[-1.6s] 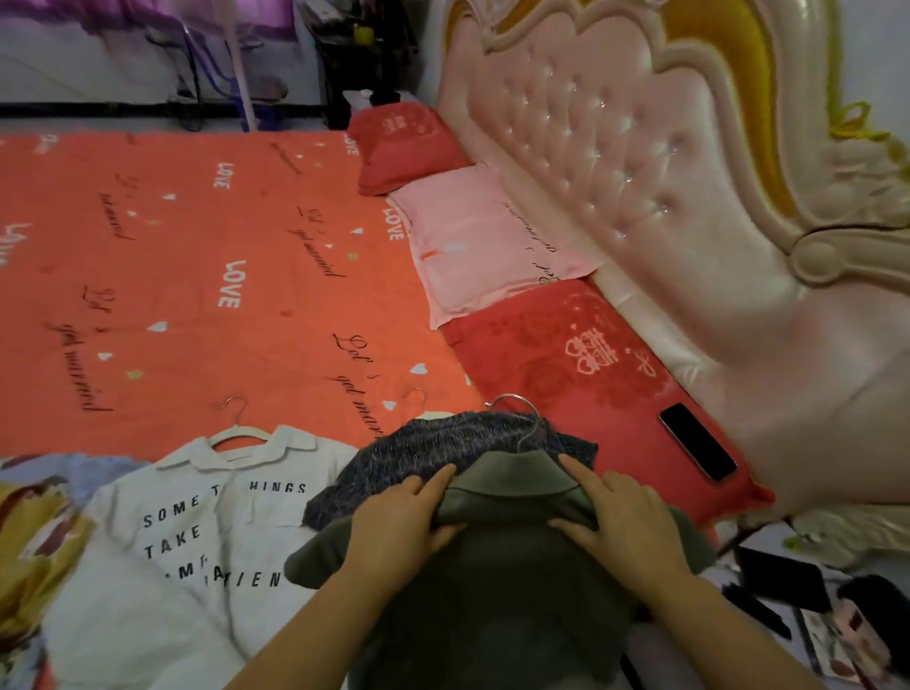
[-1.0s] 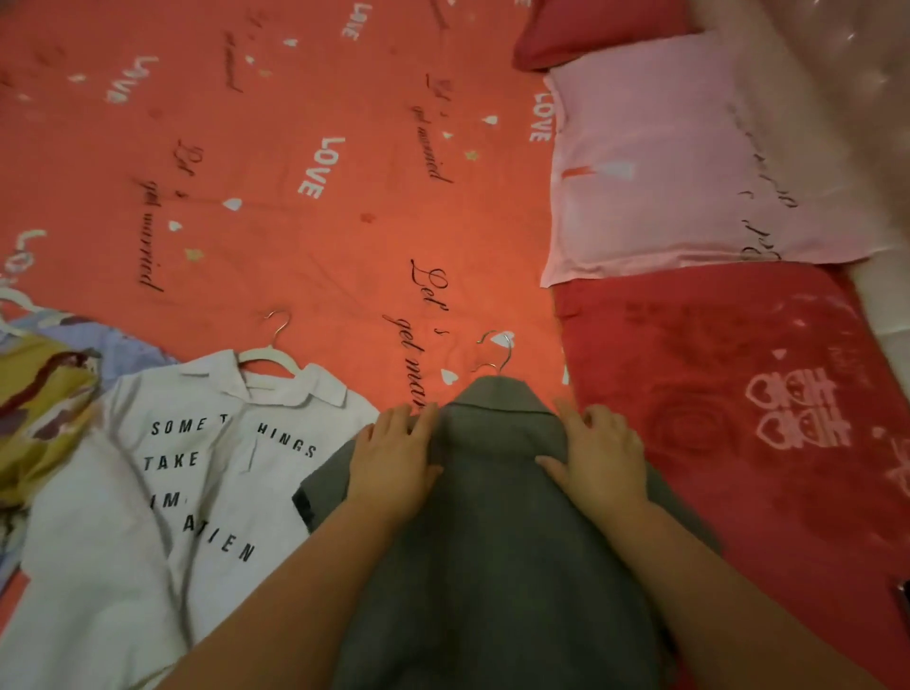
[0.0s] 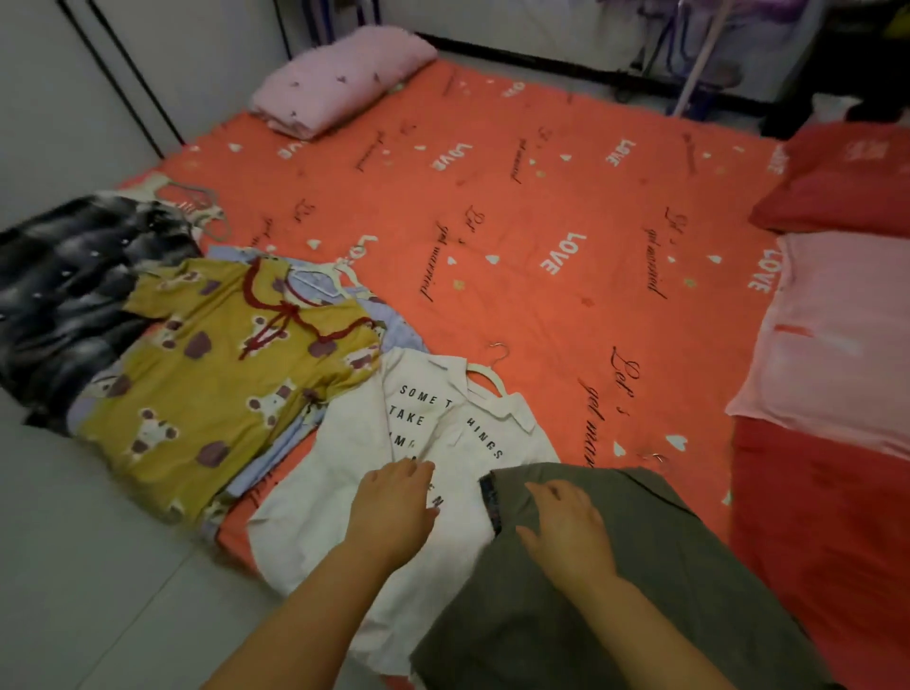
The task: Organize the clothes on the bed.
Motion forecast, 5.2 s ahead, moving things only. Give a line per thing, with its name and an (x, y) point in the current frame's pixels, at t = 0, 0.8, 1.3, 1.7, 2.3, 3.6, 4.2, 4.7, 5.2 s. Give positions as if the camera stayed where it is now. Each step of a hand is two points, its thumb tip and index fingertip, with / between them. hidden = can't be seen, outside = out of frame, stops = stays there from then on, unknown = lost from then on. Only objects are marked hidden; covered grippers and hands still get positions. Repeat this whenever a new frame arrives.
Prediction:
black plaid shirt on hanger: (78, 292) (78, 292) (78, 292) (78, 292) (78, 292) (133, 297) (51, 243) outside outside
left hand: (446, 493)/(435, 453) outside outside outside outside (107, 210)/(122, 198) (6, 176)/(21, 153) outside outside
right hand: (514, 514)/(523, 468) outside outside outside outside (181, 211)/(190, 209) (18, 166)/(11, 155) outside outside

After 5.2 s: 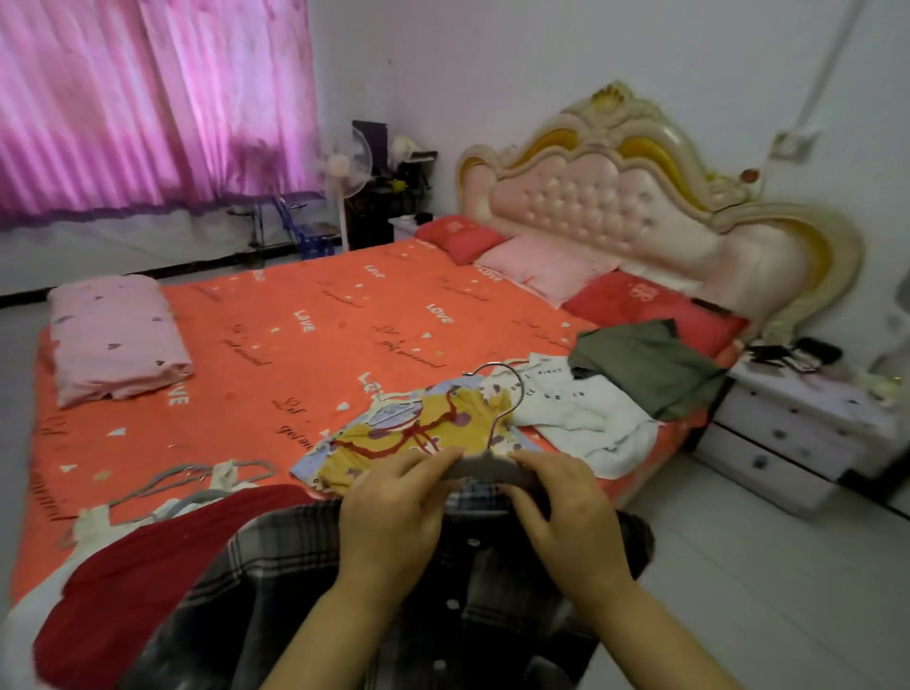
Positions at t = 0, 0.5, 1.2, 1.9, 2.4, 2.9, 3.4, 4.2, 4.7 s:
black plaid shirt on hanger: (455, 605) (760, 595) (731, 439) (681, 342) (617, 332) (564, 347) (553, 400) (544, 376) (544, 376)
left hand: (452, 483)/(457, 447) (794, 475)/(797, 446) (739, 344)/(734, 332) (666, 283)/(658, 276) (590, 281)/(584, 274) (534, 303)/(527, 299) (520, 362)/(503, 359) (534, 333)/(515, 332) (547, 396)/(523, 399)
right hand: (510, 486)/(513, 455) (840, 485)/(851, 462) (768, 357)/(775, 346) (678, 285)/(680, 279) (607, 280)/(608, 274) (548, 302)/(548, 300) (529, 355)/(523, 352) (545, 331)/(531, 328) (544, 375)/(523, 370)

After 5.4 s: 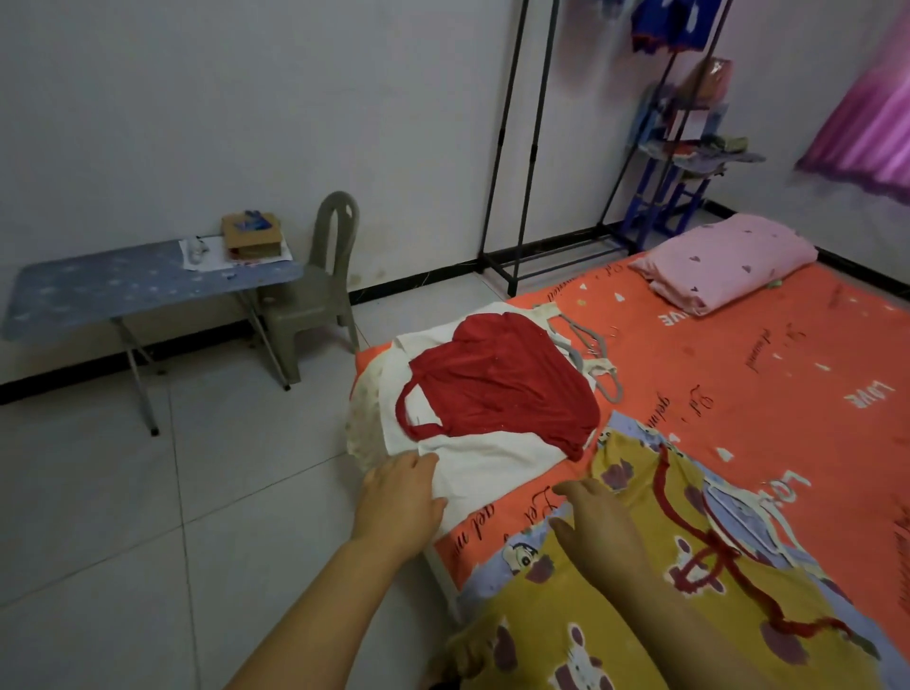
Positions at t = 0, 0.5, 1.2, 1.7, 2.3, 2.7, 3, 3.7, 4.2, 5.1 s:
dark red top on hanger: (500, 381) (500, 381) (500, 381) (500, 381) (506, 399) (516, 369) (510, 342) (440, 333) (371, 502) hidden
left hand: (450, 483)/(440, 452) (439, 346)/(436, 324) (471, 286)/(484, 275) (522, 305)/(531, 297) (531, 338)/(539, 331) (539, 316)/(548, 311) (543, 291)/(558, 286) (474, 299)/(495, 285) (440, 463)/(469, 449) unknown
right hand: (546, 511)/(549, 477) (509, 376)/(516, 360) (501, 343)/(517, 339) (548, 340)/(557, 338) (579, 360)/(584, 357) (568, 341)/(573, 333) (546, 316)/(550, 304) (482, 314)/(503, 303) (411, 545)/(461, 538) unknown

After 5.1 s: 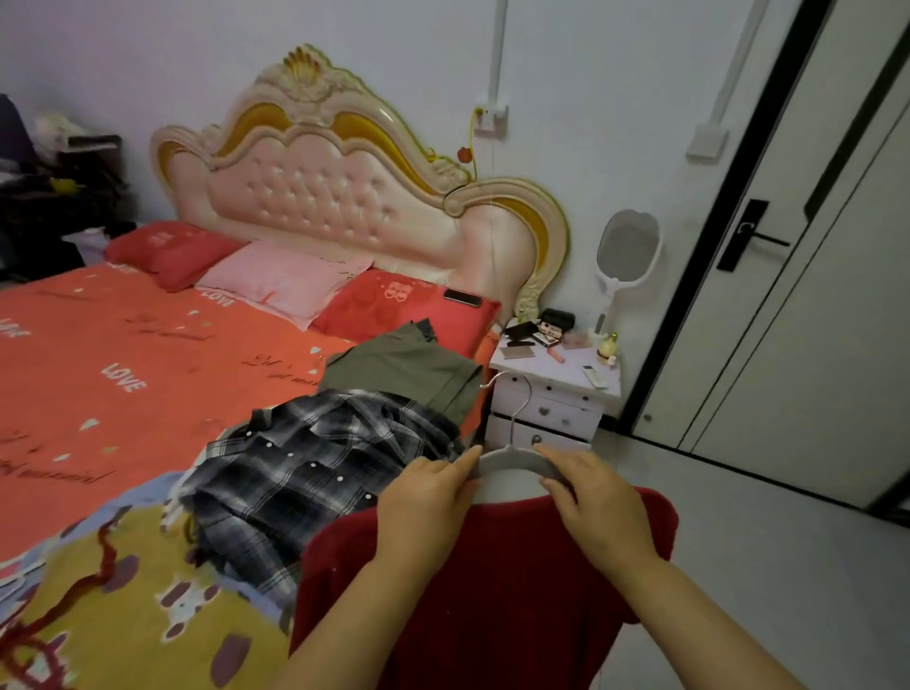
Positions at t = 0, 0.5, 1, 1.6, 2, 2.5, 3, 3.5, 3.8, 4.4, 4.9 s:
dark red top on hanger: (491, 598) (517, 423) (487, 350) (425, 322) (388, 338) (386, 372) (371, 375) stops
left hand: (475, 486)/(478, 452) (505, 361)/(503, 336) (471, 298)/(467, 283) (396, 288)/(388, 277) (349, 308)/(339, 306) (346, 356)/(332, 355) (339, 351)/(317, 356) (360, 458)/(331, 479) (373, 583)/(341, 632) outside unknown
right hand: (542, 479)/(534, 443) (544, 346)/(535, 327) (498, 288)/(488, 275) (415, 277)/(403, 268) (368, 308)/(356, 304) (361, 345)/(351, 344) (350, 341)/(332, 338) (352, 423)/(318, 423) (348, 521)/(303, 536) outside outside

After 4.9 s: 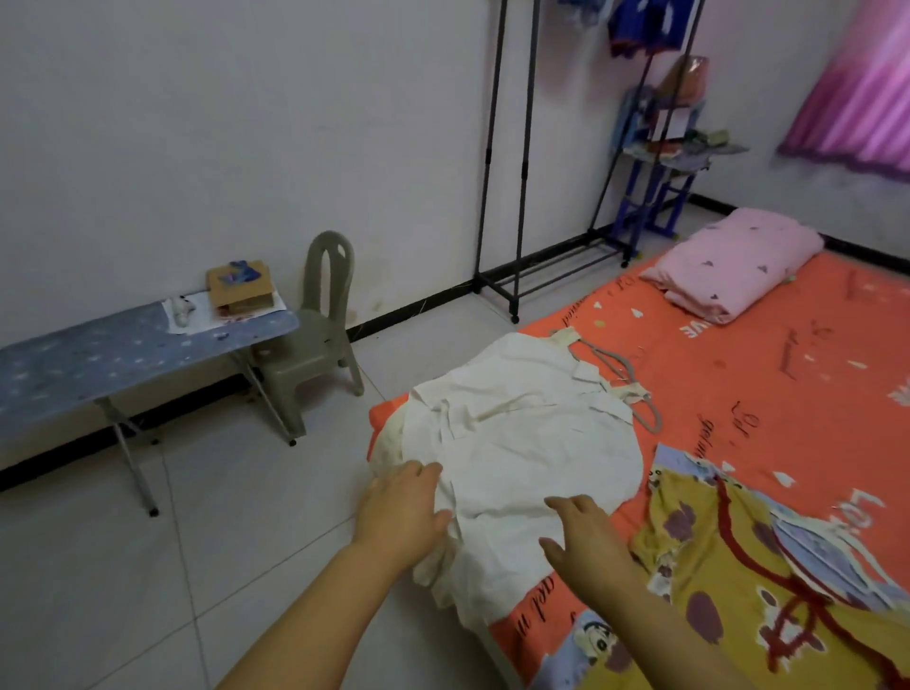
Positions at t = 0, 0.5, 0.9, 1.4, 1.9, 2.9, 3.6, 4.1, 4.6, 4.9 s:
plain white collared shirt on hanger: (512, 455) (512, 455) (512, 455) (512, 455) (531, 451) (549, 402) (554, 465) outside outside outside
left hand: (455, 499)/(443, 458) (488, 376)/(487, 353) (539, 344)/(539, 330) (569, 365)/(570, 357) (567, 368)/(571, 360) (598, 322)/(611, 314) (616, 372)/(642, 372) outside unknown
right hand: (537, 532)/(544, 490) (542, 423)/(554, 405) (576, 388)/(587, 377) (601, 387)/(610, 384) (610, 388)/(613, 387) (602, 336)/(602, 328) (633, 404)/(653, 393) outside unknown

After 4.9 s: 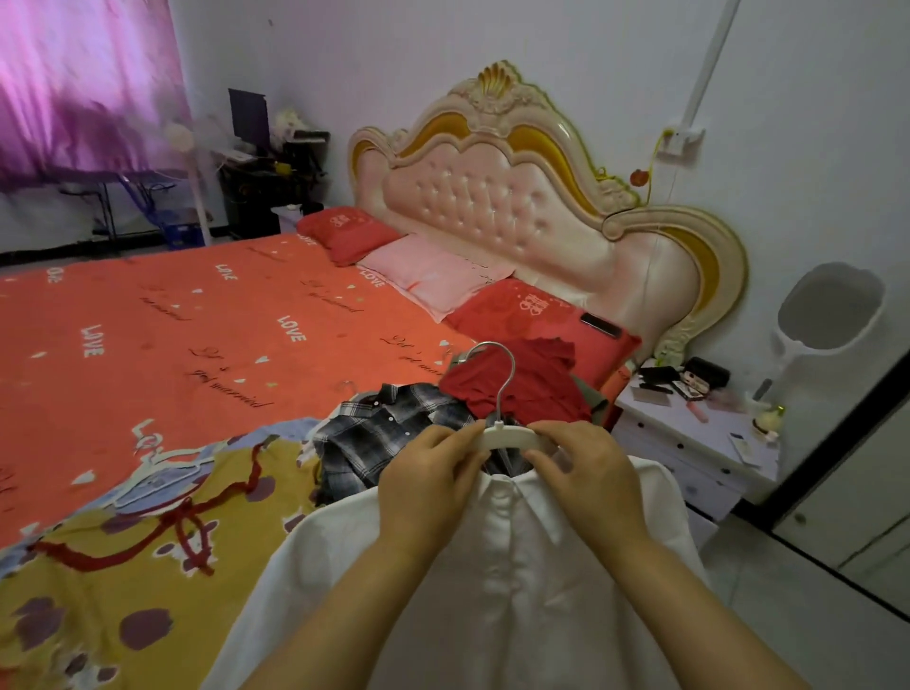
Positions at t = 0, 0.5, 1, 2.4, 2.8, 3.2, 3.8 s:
plain white collared shirt on hanger: (483, 598) (460, 448) (412, 438) (367, 499) (367, 499) hidden hidden
left hand: (481, 456)/(480, 424) (437, 334)/(433, 316) (380, 346)/(375, 334) (297, 434)/(258, 428) outside outside outside
right hand: (527, 452)/(531, 428) (465, 333)/(463, 319) (399, 344)/(393, 333) (325, 413)/(307, 405) (187, 602)/(149, 589) outside outside

